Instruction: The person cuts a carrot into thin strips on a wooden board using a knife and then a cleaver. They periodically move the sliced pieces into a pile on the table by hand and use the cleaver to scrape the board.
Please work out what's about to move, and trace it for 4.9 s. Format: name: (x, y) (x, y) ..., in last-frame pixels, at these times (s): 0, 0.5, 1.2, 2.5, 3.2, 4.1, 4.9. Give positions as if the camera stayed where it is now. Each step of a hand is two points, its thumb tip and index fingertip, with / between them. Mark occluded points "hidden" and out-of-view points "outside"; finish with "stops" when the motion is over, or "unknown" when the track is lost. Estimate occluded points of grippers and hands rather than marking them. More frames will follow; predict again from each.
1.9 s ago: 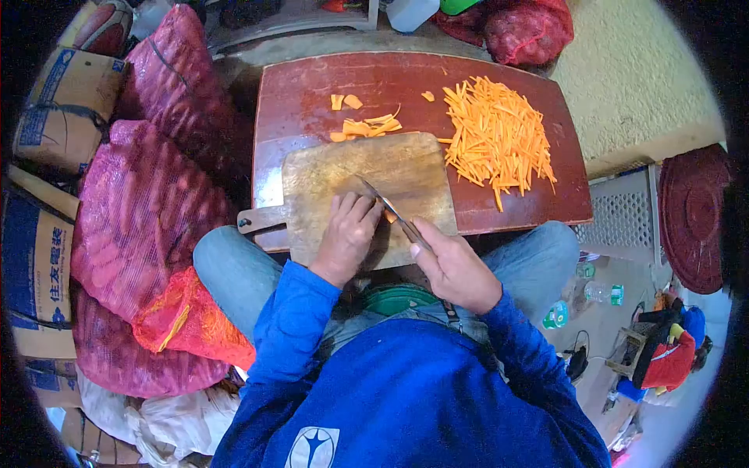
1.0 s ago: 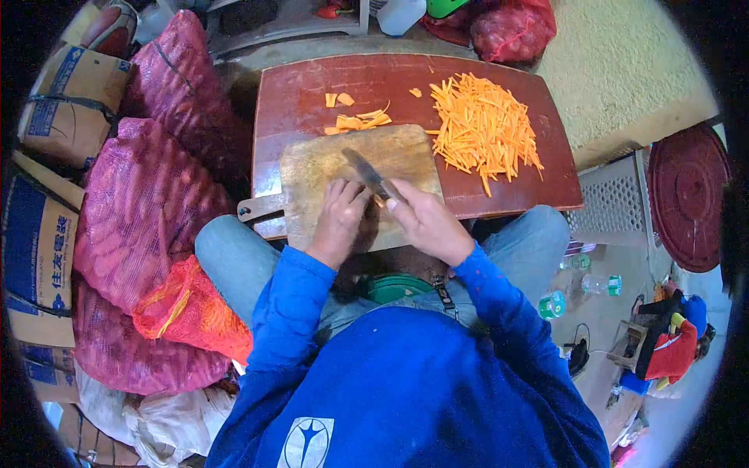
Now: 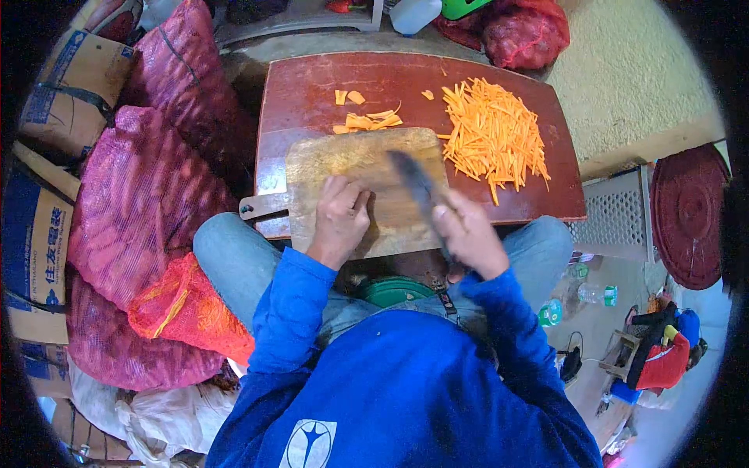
wooden-handled knife: (419, 191) (421, 166) (420, 168) (401, 206) (389, 200) (379, 195) (474, 157)
thin carrot slice: (358, 119) (358, 119) (361, 119) (375, 190) (377, 200) (373, 187) hidden
left hand: (363, 196)/(365, 188) (366, 201)/(371, 195) (352, 122)/(361, 118) (367, 212)/(372, 194) (363, 215)/(370, 191) (364, 216)/(368, 198) (360, 197)/(357, 192)
right hand: (438, 208)/(432, 192) (437, 194)/(432, 175) (430, 196)/(427, 178) (423, 236)/(414, 220) (408, 226)/(402, 212) (394, 221)/(386, 202) (484, 171)/(474, 174)

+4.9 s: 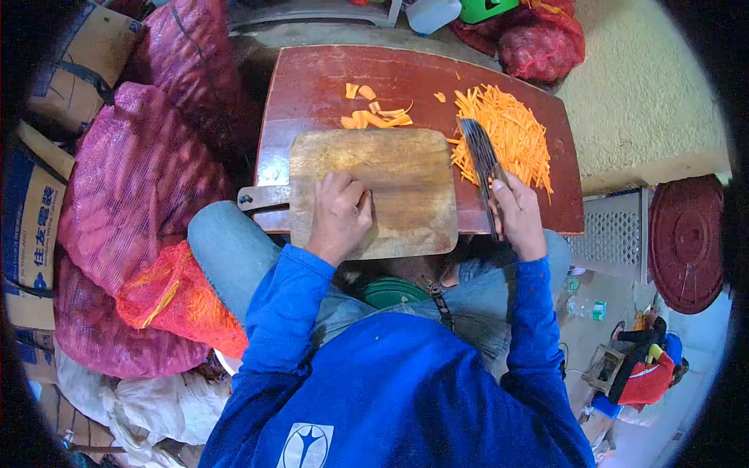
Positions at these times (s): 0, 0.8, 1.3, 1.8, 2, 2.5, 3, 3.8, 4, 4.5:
wooden-handled knife: (485, 166) (431, 199) (477, 193) (443, 211) (441, 211) (443, 212) (443, 211) (442, 209) (445, 204) (425, 212)
long carrot slice: (374, 119) (374, 119) (374, 119) (374, 119) (371, 115) (372, 116) (375, 116) (385, 173) (389, 177) (406, 202)
thick carrot chunk: (359, 119) (359, 119) (359, 119) hidden hidden hidden (356, 121) (349, 141) (348, 147) (343, 162)
left hand: (365, 196)/(363, 191) (379, 191)/(376, 182) (474, 139)/(469, 120) (370, 105)/(364, 95) (374, 119)/(369, 107) (373, 122)/(373, 114) (367, 110)/(374, 103) (366, 168)/(365, 159) (370, 177)/(371, 168) (389, 206)/(397, 193)
right hand: (494, 182)/(483, 183) (434, 240)/(442, 207) (473, 230)/(486, 202) (445, 251)/(457, 220) (445, 252)/(453, 222) (446, 252)/(454, 221) (446, 254)/(454, 222) (446, 253)/(455, 223) (453, 247)/(460, 220) (440, 244)/(435, 223)

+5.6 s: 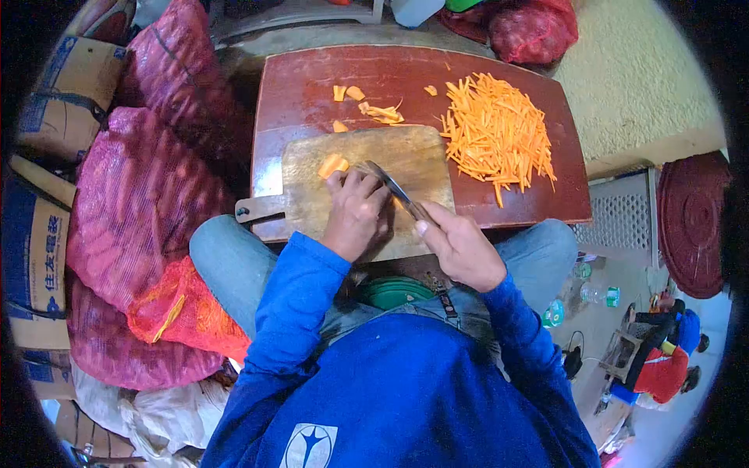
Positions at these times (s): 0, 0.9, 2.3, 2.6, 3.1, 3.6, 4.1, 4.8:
wooden-handled knife: (399, 194) (407, 186) (382, 178) (409, 196) (387, 184) (384, 192) (380, 190) (376, 191)
thick carrot chunk: (334, 166) hidden (369, 193) (374, 194) (376, 182) stops
left hand: (381, 208)/(387, 191) (351, 177)/(354, 160) (367, 197)/(370, 178) (361, 205)/(364, 197) (362, 205)/(373, 191) (364, 205)/(370, 193) (361, 200)/(368, 188) (361, 202)/(370, 186)
right hand: (419, 225)/(412, 211) (430, 219)/(420, 209) (402, 199)/(390, 184) (422, 225)/(413, 205) (403, 216)/(396, 194) (398, 222)/(393, 203) (396, 221)/(391, 206) (393, 218)/(386, 206)

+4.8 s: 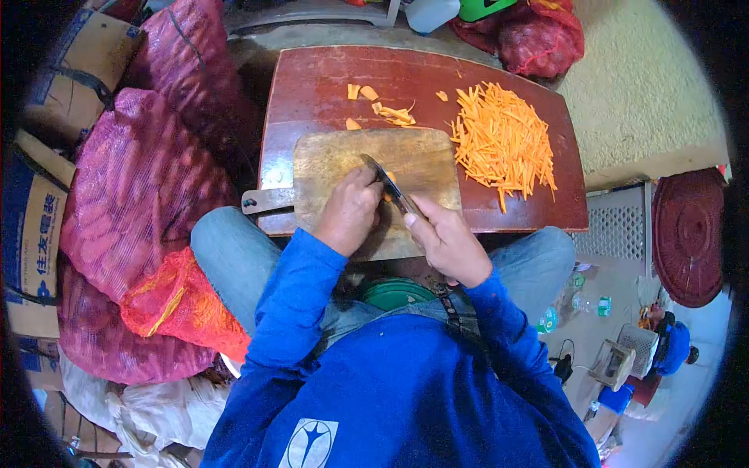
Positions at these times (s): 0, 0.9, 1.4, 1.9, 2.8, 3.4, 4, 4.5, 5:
wooden-handled knife: (392, 190) (411, 170) (415, 186) (414, 183) (456, 161) (447, 162) (454, 159) (447, 165) (414, 204)
rectangular carrot piece: (353, 91) (353, 91) (353, 91) (353, 91) (353, 91) (353, 91) (356, 88) (404, 189) (400, 199)
left hand: (372, 200)/(382, 184) (367, 200)/(374, 192) (370, 200)/(372, 193) (370, 199)/(373, 192) (358, 186)/(358, 185) (365, 131)/(361, 122) (354, 91)/(356, 83) (401, 199)/(403, 180) (393, 213)/(397, 196)
right hand: (407, 216)/(400, 205) (422, 202)/(410, 188) (430, 220)/(425, 206) (430, 219)/(424, 206) (472, 183)/(459, 182) (458, 186)/(453, 188) (462, 186)/(455, 184) (453, 187)/(449, 184) (431, 237)/(421, 225)

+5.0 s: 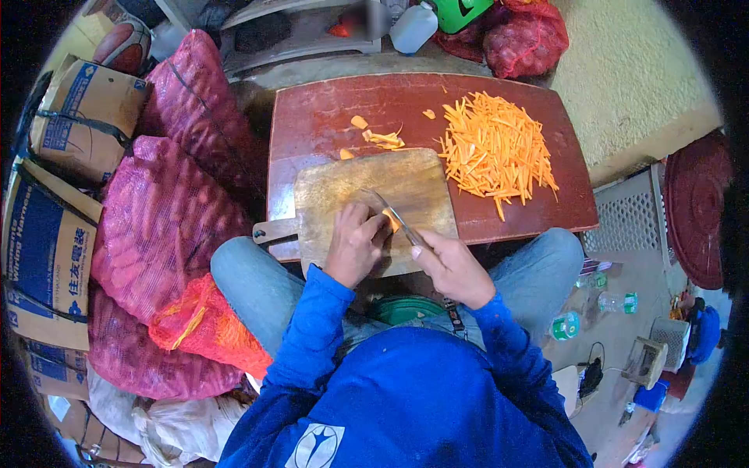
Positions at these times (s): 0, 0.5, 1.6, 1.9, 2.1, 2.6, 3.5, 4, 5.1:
wooden-handled knife: (399, 222) (399, 233) (383, 214) (376, 207) (377, 214) (385, 218) (442, 196) (480, 207) (434, 241)
left hand: (386, 233)/(387, 216) (378, 239)/(384, 221) (377, 233)/(381, 216) (376, 231)/(381, 216) (375, 232)/(379, 221) (371, 222)/(369, 219) (398, 206)/(391, 200) (471, 153)/(470, 141) (350, 128)/(350, 126)
right hand: (417, 251)/(410, 241) (415, 260)/(410, 251) (403, 240)/(396, 231) (395, 232)/(388, 222) (397, 241)/(392, 228) (409, 245)/(403, 240) (459, 233)/(472, 222) (484, 244)/(496, 234) (441, 281)/(451, 269)

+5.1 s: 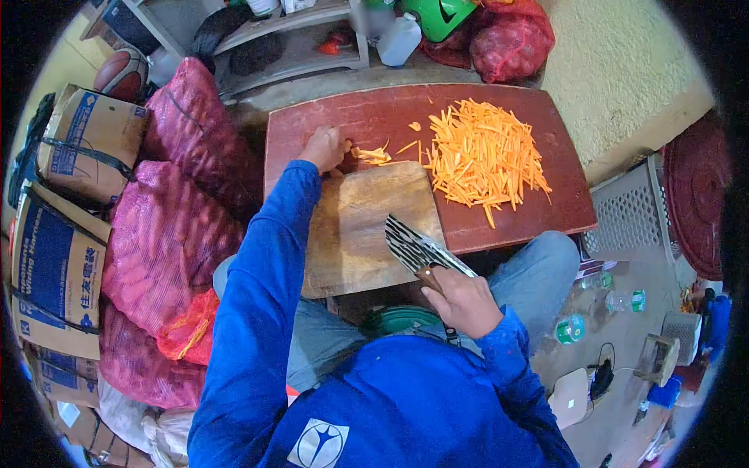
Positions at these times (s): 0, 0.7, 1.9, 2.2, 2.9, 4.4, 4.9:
wooden-handled knife: (419, 253) (420, 254) (373, 257) (352, 228) (346, 231) (343, 226) (410, 207)
oval carrot piece: (348, 144) (337, 191) (352, 227) (350, 226) (351, 224) (351, 232) hidden
left hand: (340, 146)/(340, 143) (339, 196)/(336, 187) (350, 247)/(350, 238) (347, 249)/(348, 232) (349, 252)/(347, 233) (346, 246)/(344, 240) (343, 242)/(339, 243)
right hand: (427, 291)/(437, 279) (429, 293)/(437, 279) (392, 280)/(388, 257) (368, 251)/(362, 234) (365, 253)/(358, 236) (362, 250)/(357, 234) (426, 221)/(420, 217)

